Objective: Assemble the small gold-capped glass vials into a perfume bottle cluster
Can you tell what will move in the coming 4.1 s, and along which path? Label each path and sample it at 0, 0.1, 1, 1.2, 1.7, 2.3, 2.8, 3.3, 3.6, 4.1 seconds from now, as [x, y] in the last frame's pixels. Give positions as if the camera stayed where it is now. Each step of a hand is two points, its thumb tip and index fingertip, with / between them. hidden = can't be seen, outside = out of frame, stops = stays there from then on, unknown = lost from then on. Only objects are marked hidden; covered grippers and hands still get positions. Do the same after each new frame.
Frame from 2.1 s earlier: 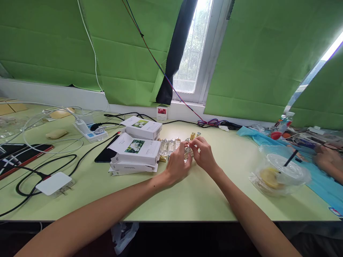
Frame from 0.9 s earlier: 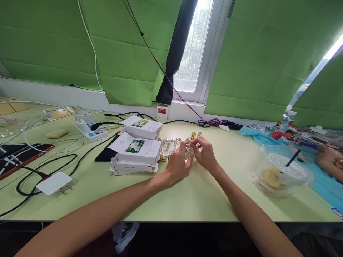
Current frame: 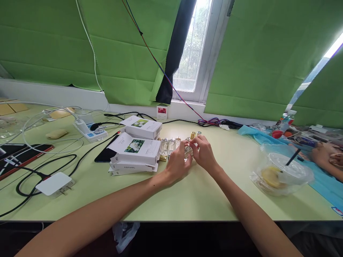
right hand: [192, 143]/[190, 147] [192, 143]/[190, 147] [191, 143]/[189, 145] [192, 143]/[189, 141] [191, 143]/[189, 141] [191, 143]/[189, 141] stops

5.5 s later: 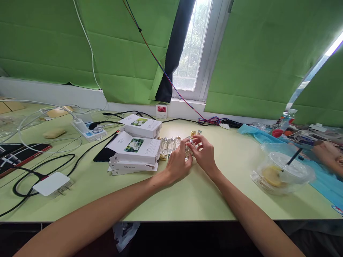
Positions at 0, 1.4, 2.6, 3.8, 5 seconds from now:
small clear glass vial: [192, 141] [208, 138] [204, 145] [203, 147] [195, 153]
left hand: [189, 155]/[190, 141] [198, 166]/[200, 167] [200, 178]/[197, 181] [199, 170]/[203, 167] [196, 156]/[194, 157]
right hand: [188, 142]/[191, 138] [205, 134]/[205, 139] [202, 143]/[209, 151] [202, 145]/[205, 150] [194, 147]/[197, 153]

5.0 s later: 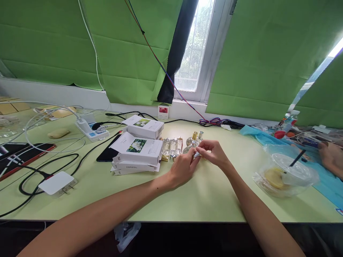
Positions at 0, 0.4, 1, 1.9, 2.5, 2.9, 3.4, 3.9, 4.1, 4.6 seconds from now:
small clear glass vial: [197, 153] [198, 152] [202, 147] [205, 138] [198, 139] [196, 140] [193, 142] stops
left hand: [198, 157]/[196, 158] [203, 158]/[194, 165] [200, 159]/[194, 168] [196, 156]/[196, 155] [191, 155]/[191, 148] stops
right hand: [196, 148]/[199, 154] [195, 146]/[200, 154] [201, 138]/[204, 149] [208, 132]/[204, 136] [201, 136]/[199, 135] [198, 138]/[195, 137] [196, 140]/[193, 139] [196, 140]/[192, 138] [194, 141]/[191, 139] [193, 143]/[191, 139]

